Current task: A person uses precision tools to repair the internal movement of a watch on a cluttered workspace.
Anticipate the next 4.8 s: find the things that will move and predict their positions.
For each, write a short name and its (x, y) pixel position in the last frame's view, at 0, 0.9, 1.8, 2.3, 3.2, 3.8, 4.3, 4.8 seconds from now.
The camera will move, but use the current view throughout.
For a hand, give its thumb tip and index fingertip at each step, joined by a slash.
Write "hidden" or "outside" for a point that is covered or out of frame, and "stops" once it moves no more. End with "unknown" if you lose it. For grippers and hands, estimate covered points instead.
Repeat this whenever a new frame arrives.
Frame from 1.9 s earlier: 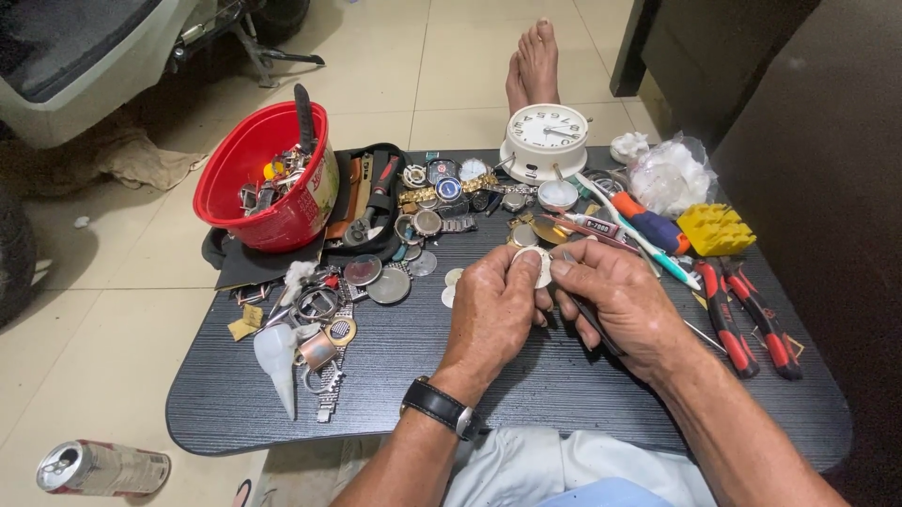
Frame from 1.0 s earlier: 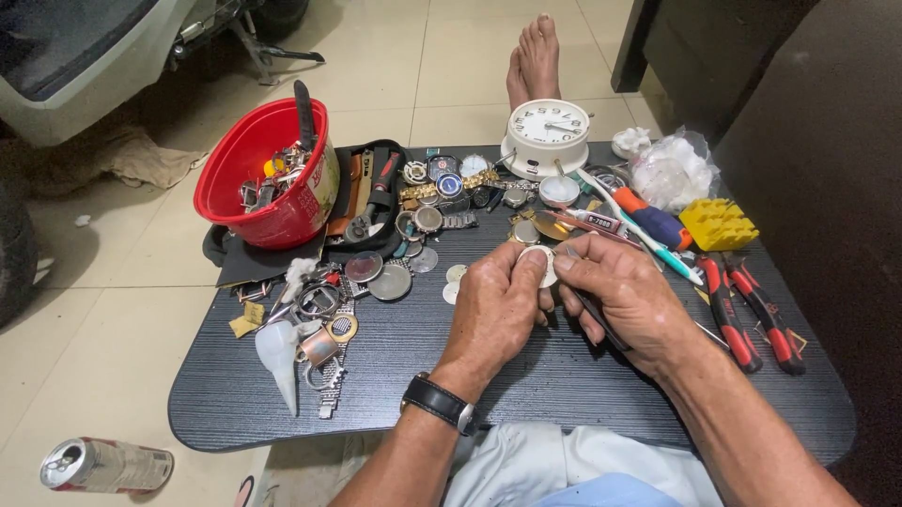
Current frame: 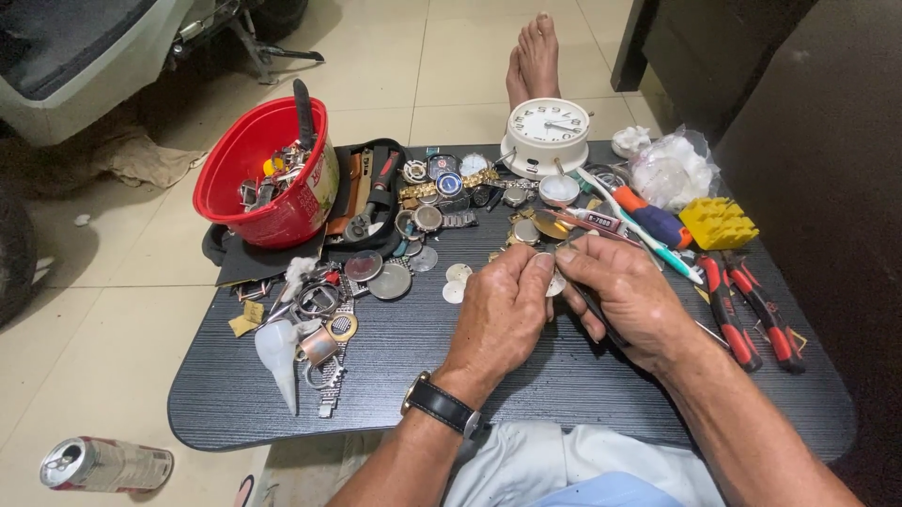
round white watch movement: (547, 275) (534, 261) (538, 265) (544, 273) (540, 270) (537, 264) stops
left hand: (538, 257)/(553, 279) (527, 251)/(545, 267) (532, 252)/(552, 272) (536, 261)/(552, 277) (531, 254)/(548, 281) (524, 250)/(542, 273) stops

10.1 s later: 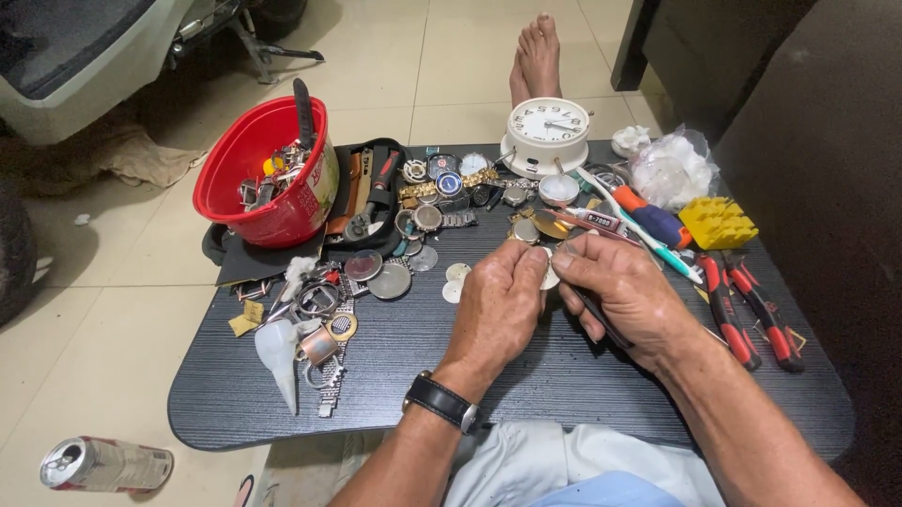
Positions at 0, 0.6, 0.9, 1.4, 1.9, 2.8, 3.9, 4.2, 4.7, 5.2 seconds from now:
round white watch movement: (541, 268) (533, 261) (535, 262) (533, 261) (534, 262) (525, 253) (530, 252) (533, 252) (538, 249) (541, 250)
left hand: (531, 251)/(549, 278) (530, 253)/(543, 265) (531, 253)/(546, 262) (528, 252)/(543, 264) (530, 252)/(545, 264) (520, 251)/(530, 254) (515, 246)/(530, 250) (519, 248)/(532, 255) (520, 248)/(528, 249) (525, 249)/(536, 253)
right hand: (556, 254)/(559, 267) (555, 251)/(555, 266) (555, 249)/(556, 266) (553, 251)/(553, 262) (555, 253)/(554, 263) (566, 246)/(559, 252) (546, 270)/(545, 249) (548, 266)/(550, 252) (544, 266)/(549, 251) (552, 262)/(554, 253)

